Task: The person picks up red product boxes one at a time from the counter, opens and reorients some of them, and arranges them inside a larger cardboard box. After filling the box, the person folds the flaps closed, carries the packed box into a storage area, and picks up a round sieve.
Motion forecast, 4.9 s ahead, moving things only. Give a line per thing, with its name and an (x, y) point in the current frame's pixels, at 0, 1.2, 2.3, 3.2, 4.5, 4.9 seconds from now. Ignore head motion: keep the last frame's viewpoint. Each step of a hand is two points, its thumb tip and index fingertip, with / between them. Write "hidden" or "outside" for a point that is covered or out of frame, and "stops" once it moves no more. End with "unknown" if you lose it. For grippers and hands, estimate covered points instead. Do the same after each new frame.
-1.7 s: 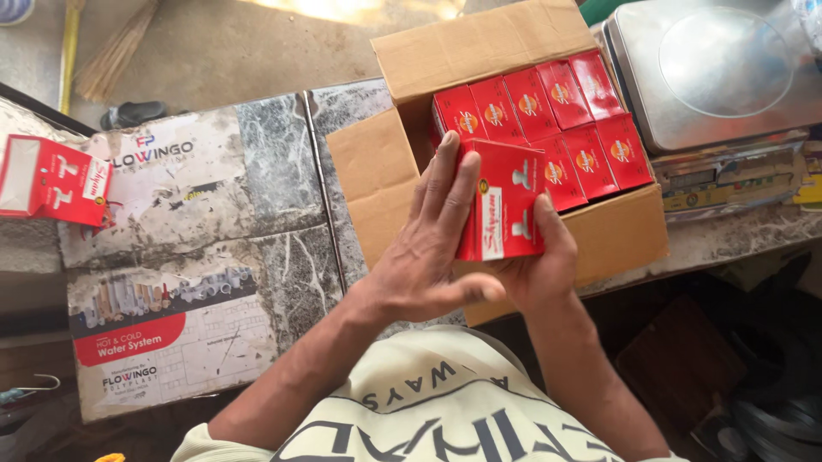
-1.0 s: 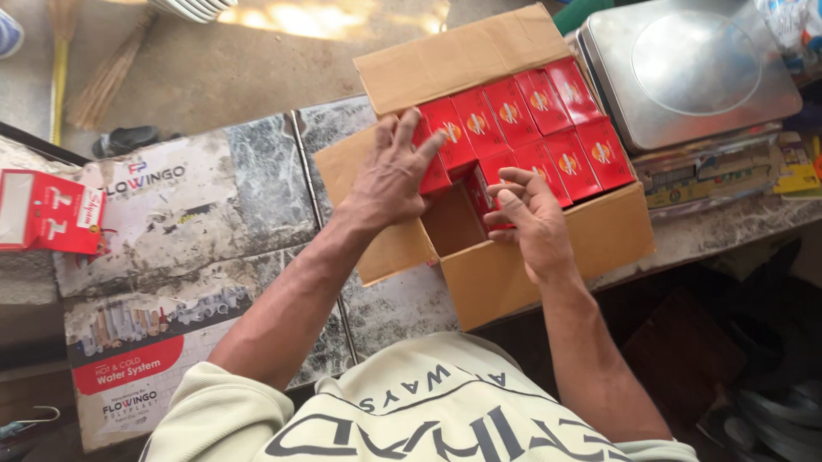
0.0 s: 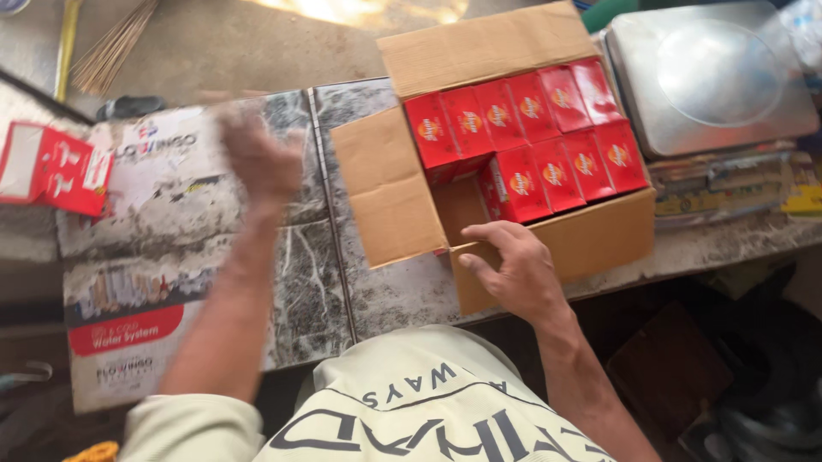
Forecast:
small red product box: (54, 168) (136, 123) (459, 199) (469, 192) (472, 193) (475, 196)
left hand: (297, 121)/(252, 82) (102, 125)/(105, 119) (438, 198)/(431, 119) (451, 205)/(447, 140) (472, 193)/(450, 123) (461, 183)/(453, 133)
right hand: (463, 257)/(468, 231) (459, 227)/(459, 202) (457, 218)/(492, 160) (436, 239)/(503, 154) (462, 233)/(513, 151) (466, 230)/(506, 159)

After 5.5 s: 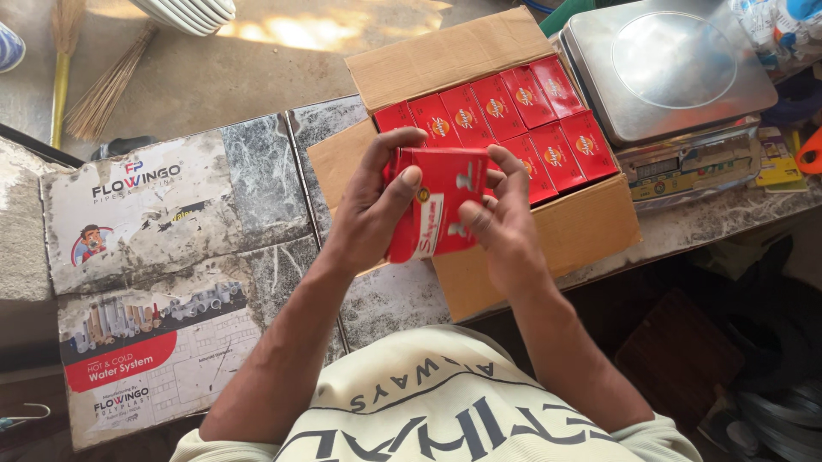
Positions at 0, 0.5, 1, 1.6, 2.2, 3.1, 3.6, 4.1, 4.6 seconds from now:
small red product box: (437, 201) (465, 212) (453, 217) (454, 213) (474, 214) (487, 205) (465, 193) (470, 178) (469, 189)
left hand: (417, 171)/(422, 138) (422, 187)/(431, 122) (411, 204)/(433, 144) (403, 259)/(408, 136) (460, 221)/(437, 131) (496, 245)/(469, 153) (423, 183)/(406, 127) (426, 158)/(404, 110) (408, 151)/(403, 109)
right hand: (469, 204)/(492, 149) (489, 195)/(493, 150) (489, 196)/(479, 157) (491, 190)/(475, 157) (500, 196)/(487, 164) (468, 246)/(495, 187) (472, 192)/(515, 133) (479, 169)/(531, 108) (470, 196)/(486, 132)

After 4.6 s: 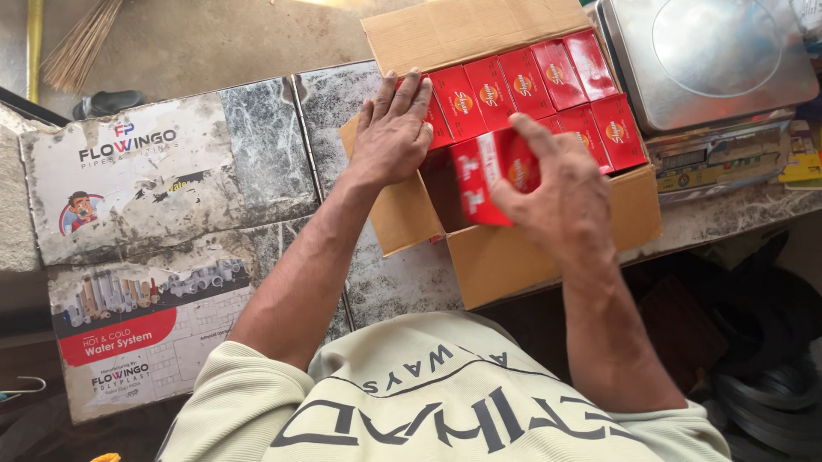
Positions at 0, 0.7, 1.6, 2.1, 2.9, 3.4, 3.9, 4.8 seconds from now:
small red product box: (497, 176) (477, 161) (487, 177) (487, 177) hidden hidden hidden hidden
hinged wooden counter flap with posters: (180, 241) (180, 241) (180, 241) (164, 265) (473, 162) (404, 92) (356, 42) hidden
low wooden gate door: hidden hidden hidden hidden (210, 165) (210, 165) (262, 133) (466, 185)
left hand: (427, 129)/(424, 82) (428, 130)/(417, 78) (214, 275)/(138, 277) (125, 373)/(79, 355) (462, 342)/(480, 284) (191, 156)/(157, 145) (198, 71)/(175, 43) (230, 108)/(221, 110)
right hand: (498, 183)/(520, 115) (457, 184)/(491, 125) (501, 231)/(535, 194) (515, 290)/(531, 257) (694, 340)/(700, 240) unknown

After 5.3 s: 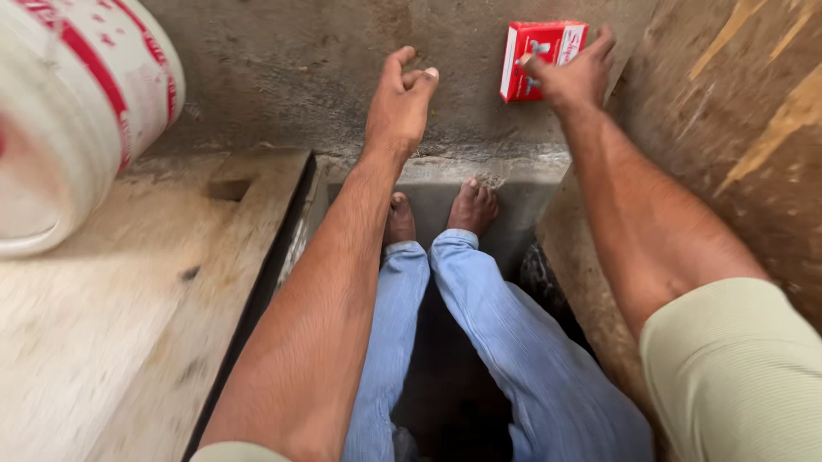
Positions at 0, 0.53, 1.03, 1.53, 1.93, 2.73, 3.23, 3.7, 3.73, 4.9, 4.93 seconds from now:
small red product box: (542, 60) (501, 60) (430, 52) (449, 76) hidden hidden outside outside outside outside outside
low wooden gate door: (719, 167) (719, 167) (719, 167) (719, 167) (719, 167) hidden outside hidden hidden hidden hidden
left hand: (436, 61)/(409, 37) (441, 69)/(401, 37) (440, 62)/(401, 42) (451, 96)/(398, 30) unknown
right hand: (510, 53)/(614, 6) (480, 73)/(532, 31) (428, 26)/(437, 0) (508, 33)/outside unknown

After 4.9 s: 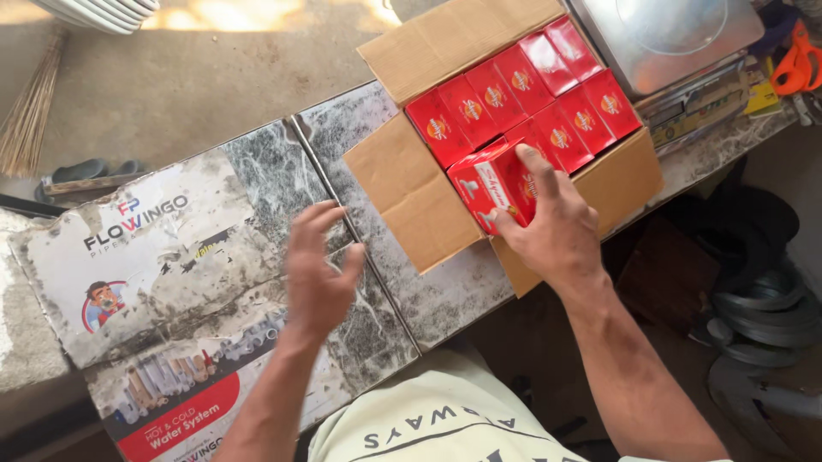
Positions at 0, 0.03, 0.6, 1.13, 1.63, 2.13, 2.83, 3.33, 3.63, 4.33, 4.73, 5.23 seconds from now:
small red product box: (495, 187) (493, 187) (466, 183) (484, 232) hidden hidden hidden hidden hidden hidden hidden hidden
large red cardboard carton: (516, 135) (516, 135) (516, 135) (538, 154) (518, 148) (526, 159) (539, 178) (525, 179) (520, 176) (527, 172) (526, 176) (549, 167)
left hand: (356, 246)/(341, 212) (370, 243)/(356, 207) (421, 197)/(388, 164) (409, 247)/(388, 225) (471, 233)/(460, 193) (389, 188)/(382, 178) (540, 247)/(522, 182) (534, 247)/(513, 192) (529, 251)/(505, 196) (470, 151)/(457, 74) (445, 137)/(438, 77) (467, 139)/(460, 68)
right hand: (497, 212)/(526, 142) (494, 212)/(521, 143) (439, 231)/(464, 164) (610, 205)/(643, 177) (584, 228)/(574, 181) (525, 232)/(542, 184) (546, 220)/(580, 163) (592, 80)/(565, 88) (566, 81)/(557, 68) (583, 67)/(586, 56) (590, 130)/(550, 111) (475, 261)/(467, 199)

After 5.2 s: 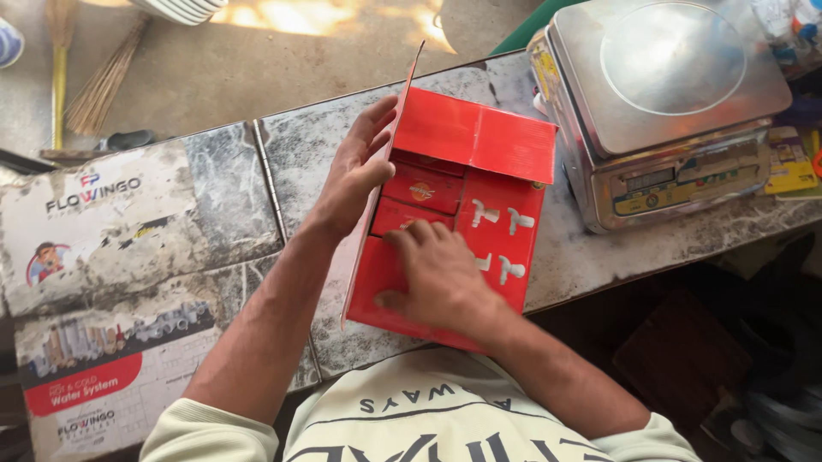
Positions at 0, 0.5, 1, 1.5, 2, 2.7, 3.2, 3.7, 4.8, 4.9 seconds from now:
large red cardboard carton: (450, 218) (460, 223) (457, 223) (462, 226) (463, 228) (530, 388) outside outside outside outside
left hand: (391, 171)/(399, 97) (457, 193)/(455, 134) (413, 225)/(399, 156) (384, 227)/(381, 197) (401, 261)/(377, 202) (450, 390)/(471, 304) outside outside outside outside
right hand: (385, 300)/(391, 233) (406, 367)/(403, 342) (413, 281)/(427, 218) (561, 247)/(576, 211) (523, 261)/(519, 214) outside/(534, 427) outside outside outside outside

